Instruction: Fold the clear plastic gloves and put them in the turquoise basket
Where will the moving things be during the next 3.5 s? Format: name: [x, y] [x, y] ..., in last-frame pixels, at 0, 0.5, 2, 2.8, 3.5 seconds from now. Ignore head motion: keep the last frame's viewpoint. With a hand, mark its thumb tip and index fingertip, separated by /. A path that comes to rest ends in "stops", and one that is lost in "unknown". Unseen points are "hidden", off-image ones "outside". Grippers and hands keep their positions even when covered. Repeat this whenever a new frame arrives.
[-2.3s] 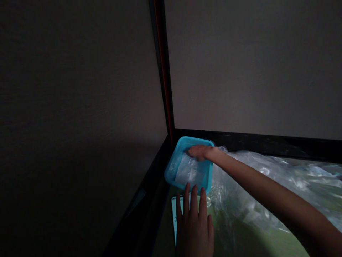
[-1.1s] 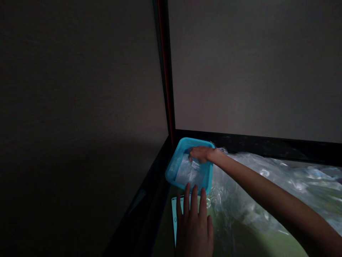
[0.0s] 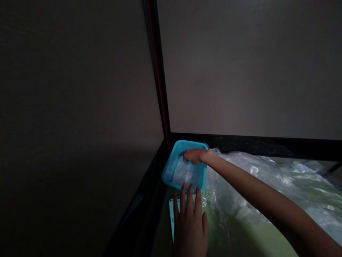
left hand: [198, 211]/[200, 189] [196, 212]/[200, 189] [196, 212]/[199, 188] [198, 205]/[199, 184] outside
right hand: [186, 167]/[184, 163] [187, 170]/[184, 166] [185, 165]/[182, 161] [291, 226]/[272, 224] [278, 241]/[268, 237]

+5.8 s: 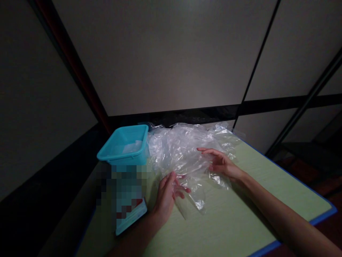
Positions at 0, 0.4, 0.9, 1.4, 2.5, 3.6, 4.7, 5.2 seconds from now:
clear plastic glove: [195, 175] [204, 190] [203, 195] [211, 204] [213, 207] [210, 219] [207, 220] [211, 221]
left hand: [179, 172]/[177, 181] [182, 175]/[179, 181] [181, 188]/[186, 185] [206, 220]/[212, 211] [214, 233]/[205, 196] [183, 233]/[176, 201] [161, 219]/[165, 208] [178, 213]/[177, 194]
right hand: [208, 169]/[203, 155] [206, 158]/[212, 166] [208, 165]/[207, 162] [208, 166]/[203, 167] [197, 190]/[188, 169] [186, 229]/[176, 194] [191, 224]/[178, 209] [191, 237]/[175, 213]

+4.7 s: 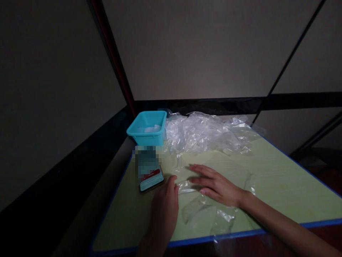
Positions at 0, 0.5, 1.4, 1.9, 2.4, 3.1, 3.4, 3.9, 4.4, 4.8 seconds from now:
clear plastic glove: [214, 194] [217, 195] [219, 192] [219, 191] [217, 194] [218, 191] [217, 192] [217, 189] [216, 191] [217, 188]
left hand: [174, 187]/[177, 179] [189, 184]/[188, 170] [194, 191]/[190, 173] [194, 192]/[189, 172] [180, 183]/[180, 163] [223, 216]/[201, 187] [219, 218]/[198, 189] [215, 222]/[199, 190] [213, 218]/[199, 189] [235, 239]/[232, 198]
right hand: [199, 193]/[189, 182] [198, 203]/[186, 184] [215, 179]/[208, 158] unknown

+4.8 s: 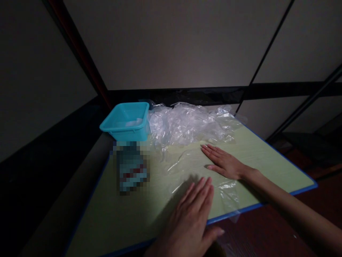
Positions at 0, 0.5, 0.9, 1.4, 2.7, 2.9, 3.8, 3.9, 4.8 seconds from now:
left hand: [218, 224]/[215, 187] [207, 219]/[224, 205] [205, 218]/[225, 211] [215, 223]/[224, 213] [214, 224]/[224, 213] [213, 224]/[225, 213] [213, 246]/[227, 236] unknown
right hand: [207, 169]/[201, 148] [204, 165]/[201, 146] [205, 163]/[201, 144] [204, 172]/[198, 154] [213, 159]/[213, 138] [218, 154]/[219, 135] [199, 178]/[191, 159] [202, 181]/[192, 161] [195, 179]/[188, 155]

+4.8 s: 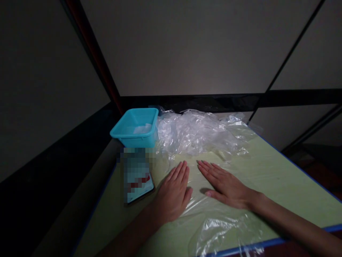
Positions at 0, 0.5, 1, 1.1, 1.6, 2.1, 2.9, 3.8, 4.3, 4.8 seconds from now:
clear plastic glove: [212, 200] [214, 201] [215, 206] [214, 205] [208, 206] [209, 207] [208, 206] [209, 207] stops
left hand: [190, 189]/[191, 169] [189, 186]/[189, 167] [183, 163]/[187, 163] [182, 163]/[186, 162] [183, 162]/[185, 166] [195, 192]/[197, 190] [189, 180]/[199, 173] [184, 207]/[193, 206] [183, 210]/[196, 196] [183, 210]/[196, 196]
right hand: [205, 196]/[197, 167] [227, 178]/[223, 156] [232, 195]/[217, 173] [228, 221]/[209, 188] [211, 249]/[194, 195] [211, 195]/[202, 178] [205, 187]/[197, 170] [188, 167]/[190, 171] [210, 160]/[209, 161] [215, 191]/[205, 178]

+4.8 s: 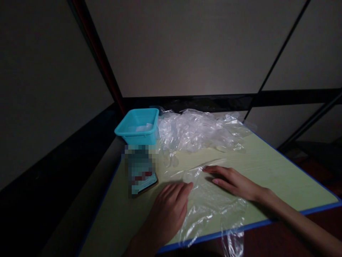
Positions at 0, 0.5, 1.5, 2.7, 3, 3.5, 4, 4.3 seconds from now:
clear plastic glove: [209, 196] [208, 196] [201, 187] [200, 183] [201, 180] stops
left hand: [185, 199]/[196, 186] [176, 190]/[183, 181] [173, 187]/[179, 178] [214, 216]/[214, 224] [201, 194]/[208, 197] [200, 196]/[207, 194] [209, 209]/[213, 208] [212, 210]/[215, 202]
right hand: [213, 181]/[203, 171] [207, 181]/[196, 165] [194, 175]/[186, 157] [220, 175]/[213, 172] [221, 207]/[211, 187] [215, 190]/[207, 176] [212, 188]/[206, 174] [212, 188]/[207, 175]

